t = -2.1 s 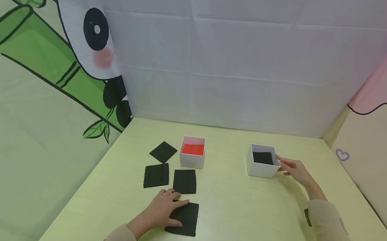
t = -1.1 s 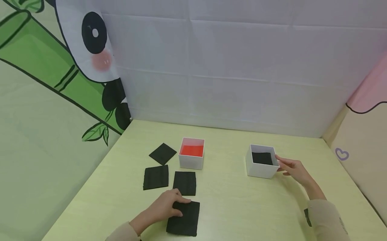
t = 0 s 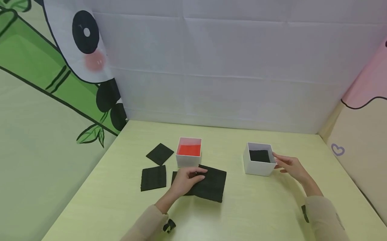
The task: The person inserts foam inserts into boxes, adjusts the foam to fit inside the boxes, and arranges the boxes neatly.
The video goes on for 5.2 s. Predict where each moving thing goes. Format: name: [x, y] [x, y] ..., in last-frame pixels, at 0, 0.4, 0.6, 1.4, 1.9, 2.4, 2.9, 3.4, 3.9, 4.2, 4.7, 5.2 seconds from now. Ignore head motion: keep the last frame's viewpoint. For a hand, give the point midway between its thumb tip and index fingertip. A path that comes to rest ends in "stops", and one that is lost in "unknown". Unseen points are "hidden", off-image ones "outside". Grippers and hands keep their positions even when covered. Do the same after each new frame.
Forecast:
black foam square: [209, 183] [221, 167] [226, 164] [246, 150] [257, 148] [261, 150] [261, 152] [262, 154] stops
left hand: [201, 174] [210, 162] [214, 158] [231, 145] [243, 142] [248, 144] [249, 149] [252, 152] [263, 162] [256, 162] stops

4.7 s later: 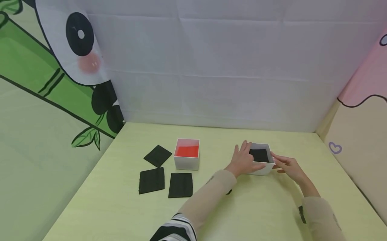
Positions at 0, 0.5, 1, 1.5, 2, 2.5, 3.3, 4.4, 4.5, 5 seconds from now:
black foam square: [181, 185] [181, 185] [181, 185] [181, 185] [181, 185] [181, 185] [181, 185] [183, 184] [183, 184] [189, 182]
left hand: [251, 164] [254, 163] [255, 162] [248, 167] [230, 170] [203, 175] [176, 186] [178, 187] [178, 186] [184, 181]

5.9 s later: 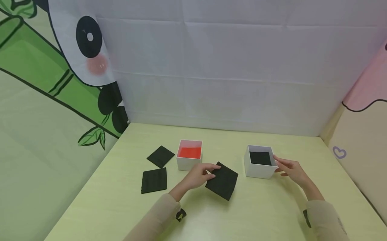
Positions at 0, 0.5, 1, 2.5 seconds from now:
black foam square: [222, 181] [238, 168] [247, 161] [262, 165]
left hand: [212, 171] [227, 160] [235, 153] [255, 163]

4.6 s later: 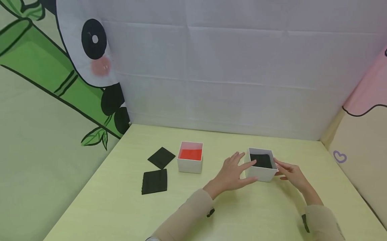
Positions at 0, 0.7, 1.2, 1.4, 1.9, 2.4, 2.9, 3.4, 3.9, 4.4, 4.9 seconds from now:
black foam square: [155, 181] [155, 181] [155, 181] [155, 181] [155, 181] [155, 181] [155, 181] [159, 178] [159, 177] [162, 176] [162, 176]
left hand: [250, 169] [231, 171] [212, 172] [202, 170] [184, 169] [169, 169] [161, 174] [153, 180] [153, 180] [155, 180] [156, 178]

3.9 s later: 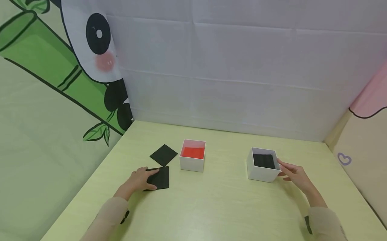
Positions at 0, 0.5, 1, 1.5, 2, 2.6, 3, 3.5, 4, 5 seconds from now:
black foam square: [158, 178] [161, 177] [161, 177] [166, 181] [183, 184] [198, 187] [212, 187] [231, 185] [242, 175] [251, 166]
left hand: [153, 179] [154, 178] [156, 177] [162, 179] [174, 180] [188, 181] [200, 181] [217, 177] [227, 169] [236, 160]

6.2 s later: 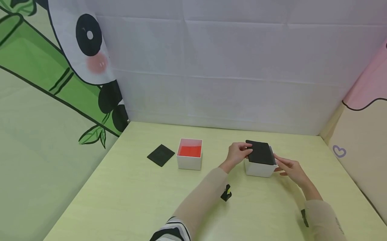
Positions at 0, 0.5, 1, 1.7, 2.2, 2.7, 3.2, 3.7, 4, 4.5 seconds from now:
left hand: [246, 148] [247, 149] [248, 150] [248, 153] [261, 158] [263, 164] [255, 165] [254, 163] stops

